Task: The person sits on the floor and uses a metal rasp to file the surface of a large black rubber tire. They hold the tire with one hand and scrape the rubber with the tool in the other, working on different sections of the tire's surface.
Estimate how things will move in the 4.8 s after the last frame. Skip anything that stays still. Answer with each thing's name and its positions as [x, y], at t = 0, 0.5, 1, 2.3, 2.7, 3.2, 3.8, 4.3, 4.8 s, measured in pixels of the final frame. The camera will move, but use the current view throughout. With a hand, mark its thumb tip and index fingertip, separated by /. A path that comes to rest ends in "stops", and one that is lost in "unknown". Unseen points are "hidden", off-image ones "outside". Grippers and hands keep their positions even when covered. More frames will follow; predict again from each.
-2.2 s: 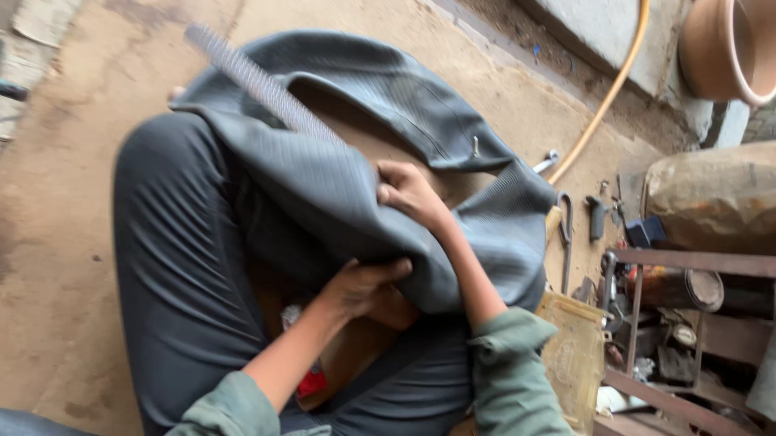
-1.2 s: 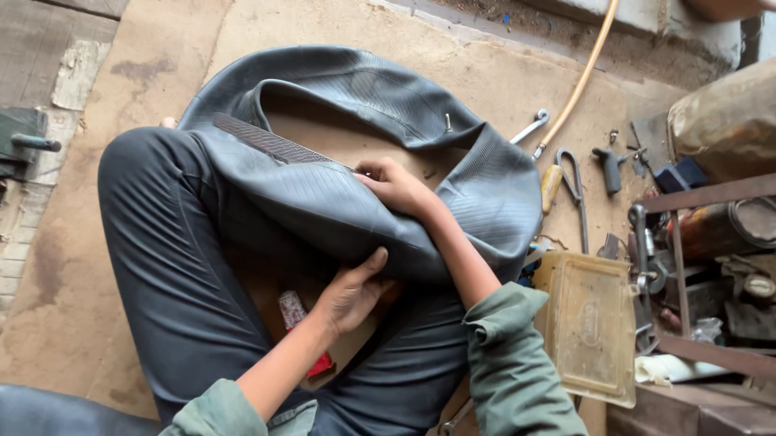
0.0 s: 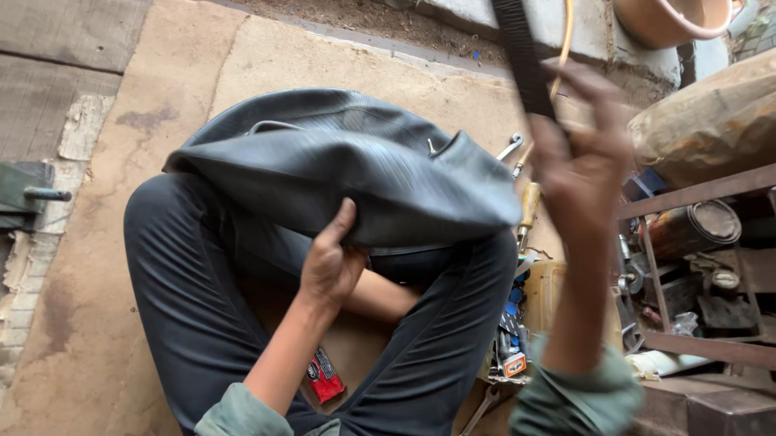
black rubber tire inner tube: [346, 176] [334, 221] [343, 219] [297, 263] [390, 269] [382, 272] [378, 257] [379, 267] [370, 284]
metal rasp: [527, 67] [414, 265] [449, 262] [502, 300] [555, 331] [413, 342] hidden hidden hidden
left hand: [346, 201]/[360, 186] [357, 256]/[378, 247] [382, 275]/[385, 277] [403, 334]/[381, 301] [422, 235]/[404, 215] [418, 232]/[405, 225] [410, 221]/[404, 224] [403, 240]/[401, 259] [402, 249]/[399, 268]
right hand: [545, 122]/[551, 80] [431, 338]/[434, 296] [445, 340]/[469, 308] [499, 377]/[495, 371] [523, 410]/[515, 412] [434, 374]/[450, 372] [426, 296]/[422, 268] [442, 328]/[425, 281] [471, 300]/[436, 270]

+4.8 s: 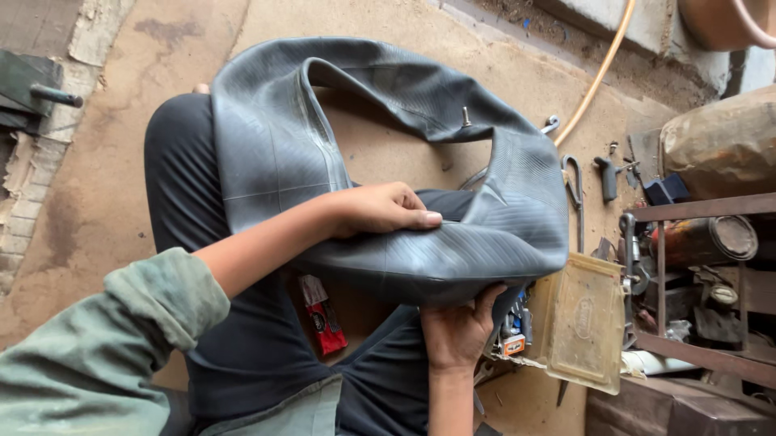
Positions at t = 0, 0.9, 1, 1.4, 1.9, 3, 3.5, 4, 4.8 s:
black rubber tire inner tube: [400, 252] [419, 262] [421, 263] [422, 274] [463, 269] [441, 276] [458, 281] [449, 261] [451, 252]
left hand: [440, 220]/[432, 240] [447, 219]/[428, 243] [451, 216]/[428, 237] [450, 234]/[431, 258] [457, 251]/[439, 244] [445, 244]/[430, 268] [450, 254]/[423, 230] [436, 282]/[409, 255] [425, 280]/[404, 256]
right hand: [504, 283]/[469, 248] [497, 305]/[468, 271] [502, 308]/[477, 275] [496, 295]/[476, 264] [496, 287]/[477, 254] [484, 278]/[448, 248] [488, 275]/[453, 255] [510, 296]/[458, 246] [468, 265]/[458, 250]

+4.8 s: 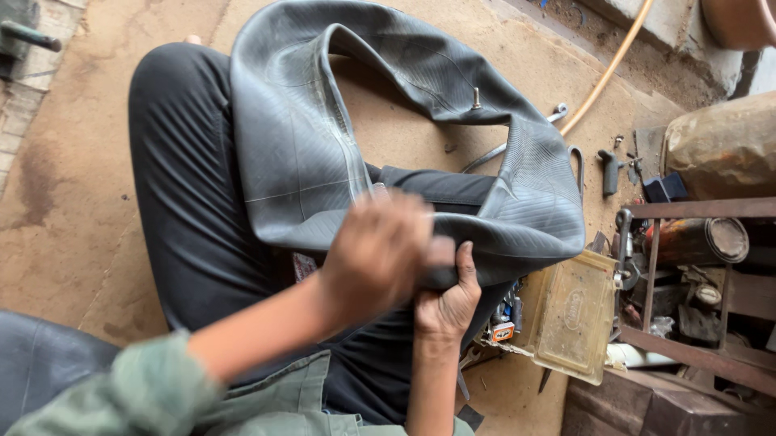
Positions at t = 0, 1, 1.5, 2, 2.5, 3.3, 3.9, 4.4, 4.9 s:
black rubber tire inner tube: [455, 230] [382, 188] [381, 177] [398, 186] [392, 189] [386, 182] [360, 177] [374, 185] [375, 191]
left hand: [433, 260]/[412, 234] [392, 213]/[421, 178] [390, 190]/[401, 184] [398, 195]/[428, 198] [413, 228]/[407, 190] [382, 205]/[413, 196] [380, 219]/[401, 210] [382, 201]/[408, 191] [381, 211]/[405, 194]
right hand: [467, 243]/[457, 227] [443, 208]/[428, 180] [446, 204]/[431, 191] [438, 257]/[486, 199] [421, 239]/[457, 182] [436, 215]/[457, 165] [351, 177]/[387, 126] [432, 255]/[459, 200] [408, 248]/[442, 182]

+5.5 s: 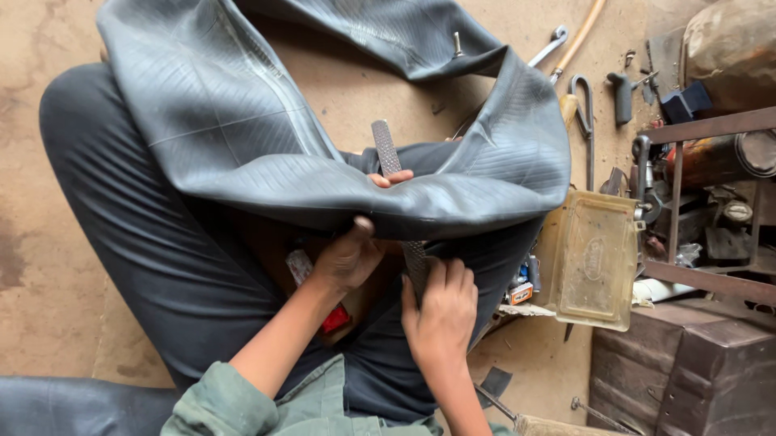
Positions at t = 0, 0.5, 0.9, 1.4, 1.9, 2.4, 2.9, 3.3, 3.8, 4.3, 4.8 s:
black rubber tire inner tube: [352, 191] [347, 179] [353, 188] [350, 186] [347, 141] [335, 143] [326, 153] [317, 144] [328, 150] [339, 151] [346, 150]
metal rasp: [415, 257] [466, 333] [454, 223] [441, 138] [441, 163] [428, 249] [459, 188] [431, 173] [458, 236] [429, 142] [433, 214]
left hand: [365, 223]/[383, 187] [399, 204]/[404, 179] [405, 197]/[409, 189] [402, 205]/[409, 193] [401, 149]/[408, 144] [397, 151]/[402, 140] [392, 164]/[397, 154] [383, 156]/[394, 146] [392, 183]/[392, 157] [390, 185]/[405, 175] [397, 203]/[410, 187]
right hand: [403, 282]/[431, 262] [478, 413]/[493, 361] [432, 318]/[465, 273] [426, 229]/[456, 182] [425, 251]/[450, 208] [400, 319]/[441, 274] [422, 268]/[467, 224] [397, 258]/[442, 208] [422, 322]/[471, 276] [410, 224]/[447, 169] [412, 305]/[449, 256]

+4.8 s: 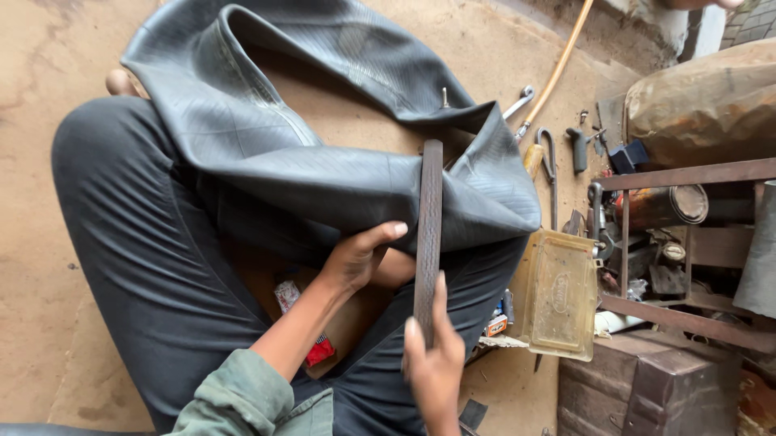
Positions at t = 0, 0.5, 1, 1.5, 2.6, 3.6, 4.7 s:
black rubber tire inner tube: [352, 182] [345, 182] [352, 173] [344, 177] [353, 197] [359, 196] [353, 171]
metal rasp: [428, 240] [437, 249] [426, 154] [521, 224] [484, 117] [406, 77] [418, 244]
left hand: [398, 229]/[407, 216] [392, 228]/[395, 218] [396, 222]/[407, 213] [388, 220]/[370, 192] [393, 253]/[395, 238] [368, 226]/[394, 220] [386, 210]/[397, 201]
right hand: [411, 325]/[443, 278] [431, 334]/[447, 293] [427, 222]/[441, 184] [489, 303]/[523, 262] [473, 218]/[469, 204] [417, 136]/[413, 131] [411, 327]/[433, 287]

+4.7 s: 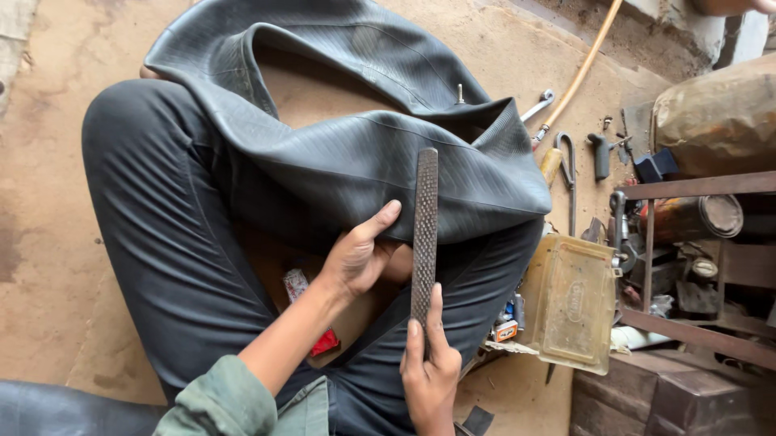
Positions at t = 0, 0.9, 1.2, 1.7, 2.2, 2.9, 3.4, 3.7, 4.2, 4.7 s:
black rubber tire inner tube: [364, 163] [349, 163] [351, 169] [348, 157] [344, 158] [343, 164] [354, 172] [350, 170] [355, 171] [362, 167]
metal rasp: [424, 242] [437, 232] [439, 178] [408, 182] [444, 269] [448, 281] [430, 186] [434, 266] [453, 165] [482, 251]
left hand: [394, 204]/[406, 197] [396, 214]/[410, 202] [392, 214]/[408, 206] [392, 205]/[415, 209] [394, 205]/[407, 189] [394, 215]/[408, 196] [394, 224]/[412, 213] [393, 217]/[412, 207] [396, 224]/[417, 217] [407, 211]/[420, 203]
right hand: [411, 325]/[437, 286] [423, 318]/[447, 276] [427, 264]/[447, 222] [403, 263]/[423, 220] [435, 352]/[456, 314] [437, 358]/[459, 320] [416, 272]/[443, 223] [423, 362]/[424, 331] [440, 264]/[458, 228] [470, 351]/[481, 315]

